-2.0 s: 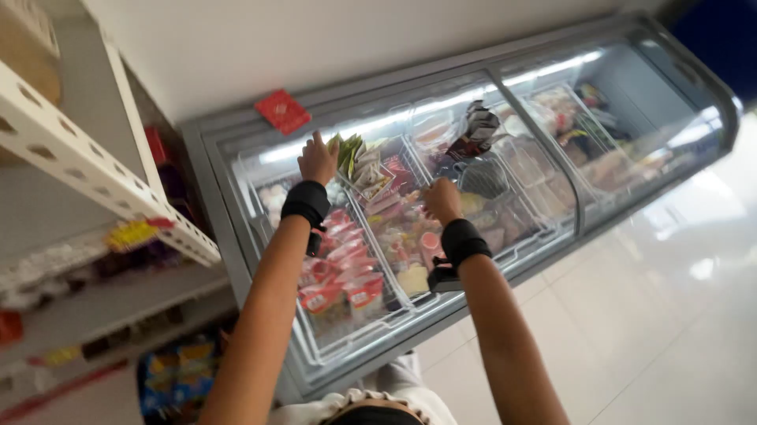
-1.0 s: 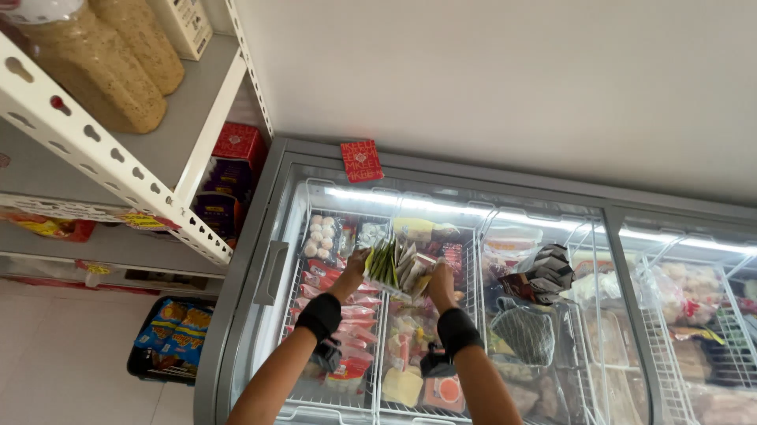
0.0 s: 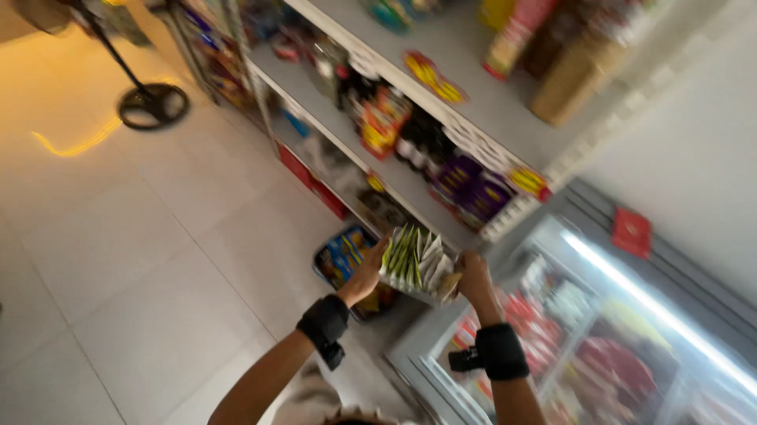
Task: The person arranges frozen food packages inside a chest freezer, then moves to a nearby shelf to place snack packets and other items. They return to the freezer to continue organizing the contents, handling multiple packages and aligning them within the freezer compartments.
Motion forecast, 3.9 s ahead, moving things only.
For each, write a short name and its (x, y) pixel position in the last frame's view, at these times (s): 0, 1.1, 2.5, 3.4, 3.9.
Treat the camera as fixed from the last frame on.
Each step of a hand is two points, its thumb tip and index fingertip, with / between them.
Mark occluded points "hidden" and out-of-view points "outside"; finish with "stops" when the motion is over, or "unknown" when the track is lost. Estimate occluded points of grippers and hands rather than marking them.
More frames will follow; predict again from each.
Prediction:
clear bin of green and silver sachets: (420, 263) (321, 17) outside outside outside
beige pouch of white and brown sachets: hidden (410, 2) (410, 2) (410, 2) outside
left hand: (384, 252)/(390, 234) outside outside outside outside
right hand: (456, 267)/(460, 262) (355, 22)/(355, 21) outside outside outside

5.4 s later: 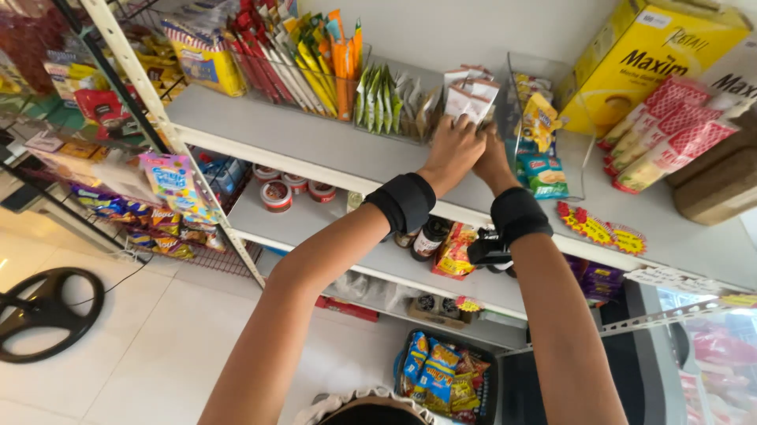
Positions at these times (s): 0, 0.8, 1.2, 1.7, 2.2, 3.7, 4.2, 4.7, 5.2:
dark brown pouch of chocolate sachets: hidden hidden outside outside outside outside (685, 395) outside (461, 391)
beige pouch of white and brown sachets: (468, 104) (447, 52) stops
left hand: (473, 143)/(477, 135) (508, 279)/(513, 272) (578, 371)/(576, 369) outside outside outside (656, 399)/(644, 402) outside (442, 405)/(436, 414)
right hand: (465, 147)/(474, 131) (526, 279)/(525, 277) (598, 390)/(592, 385) outside outside outside (709, 387)/(699, 381) (526, 418)/(516, 412) (474, 373)/(470, 371)

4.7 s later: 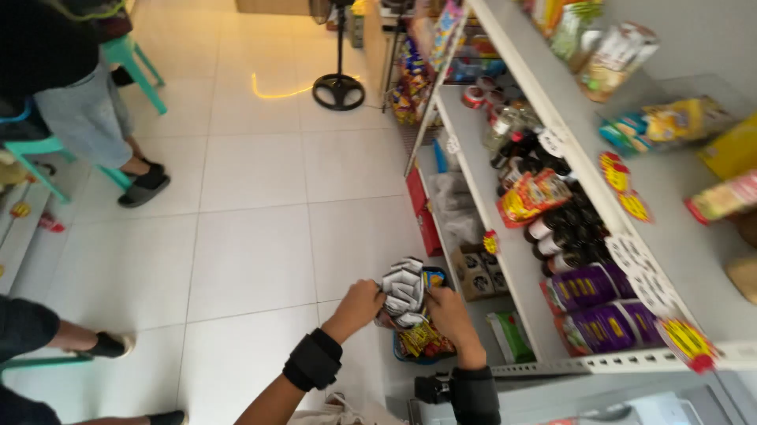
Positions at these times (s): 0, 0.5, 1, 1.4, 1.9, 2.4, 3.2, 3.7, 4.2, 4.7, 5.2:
dark brown pouch of chocolate sachets: (403, 293) (403, 219) (522, 41) (558, 24) (556, 20) outside outside outside outside hidden hidden
clear bin of cheese packets: (668, 122) (668, 122) (668, 122) (668, 122) (668, 122) (659, 77) (654, 124) (645, 95) (564, 133) (605, 274) outside
teal Eden cheese packet: (601, 57) (601, 57) (601, 57) (601, 57) (601, 57) (607, 93) (614, 132) (595, 94) (498, 107) (525, 248) outside
teal Eden cheese packet: hidden hidden hidden hidden hidden hidden hidden hidden (517, 104) (561, 249) outside
left hand: (386, 294)/(381, 293) (383, 221)/(374, 227) (501, 44)/(493, 43) (548, 24)/(546, 24) (547, 24)/(534, 33) (635, 3)/outside (626, 101)/(624, 98) (612, 42)/(608, 48) (543, 59)/(558, 62) (591, 201)/(612, 205) (697, 399)/(726, 403)
right hand: (427, 295)/(425, 292) (423, 224)/(422, 229) (547, 65)/(548, 74) (584, 38)/(582, 48) (582, 44)/(576, 58) (660, 67)/(669, 73) (665, 123)/(683, 124) (673, 91)/(680, 84) (570, 117)/(579, 120) (618, 280)/(643, 286) outside

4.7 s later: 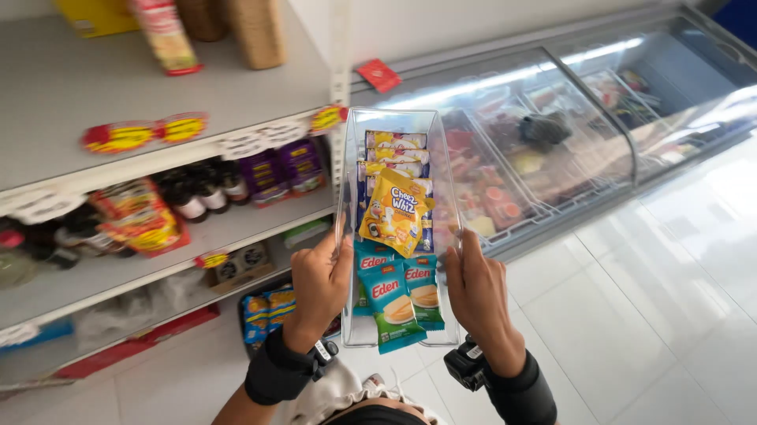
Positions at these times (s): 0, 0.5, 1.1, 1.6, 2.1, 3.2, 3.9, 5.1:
clear bin of cheese packets: (397, 227) (482, 191) (492, 164) (484, 128) (471, 119) (427, 124) (422, 129) (422, 129)
teal Eden cheese packet: (393, 308) (480, 243) (498, 207) (490, 175) (476, 169) (420, 178) (419, 178) (462, 144)
teal Eden cheese packet: (423, 292) (507, 238) (523, 200) (519, 164) (509, 155) (454, 165) stops
left hand: (349, 238)/(347, 214) (474, 189)/(471, 172) (506, 167)/(501, 150) (495, 147)/(491, 134) (483, 144)/(480, 130) (429, 149)/(422, 137) (458, 189)/(440, 162) (508, 145)/(501, 123)
right hand: (452, 249)/(453, 230) (537, 208)/(541, 203) (541, 179)/(542, 178) (531, 151)/(535, 136) (519, 142)/(520, 129) (459, 151)/(469, 125) (479, 163)/(481, 147) (498, 143)/(497, 132)

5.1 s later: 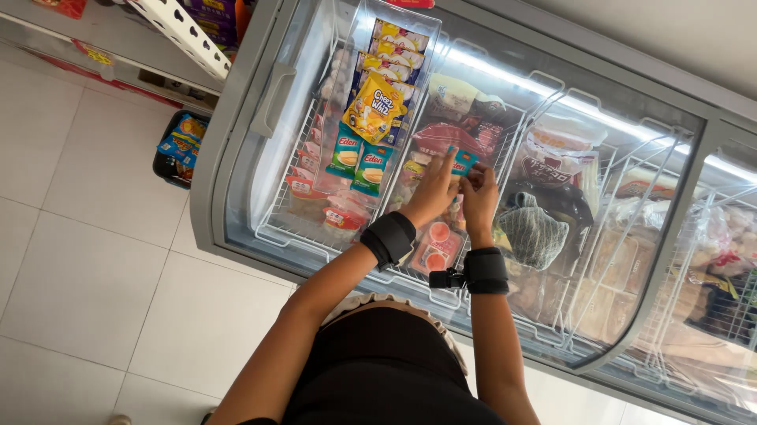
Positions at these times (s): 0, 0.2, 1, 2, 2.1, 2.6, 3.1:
teal Eden cheese packet: (373, 168) (373, 168) (362, 159) (449, 143) (441, 148) (435, 156) (422, 159)
left hand: (456, 184)/(454, 147) (445, 174)/(455, 148) (361, 178)/(349, 148) (437, 172)/(435, 130) (439, 175)/(431, 138) (433, 188)/(435, 156) (355, 168)/(332, 134)
right hand: (463, 178)/(472, 165) (463, 171)/(474, 156) (361, 173)/(368, 150) (460, 169)/(462, 153) (451, 172)/(450, 158) (455, 186)/(458, 171) (370, 165)/(367, 149)

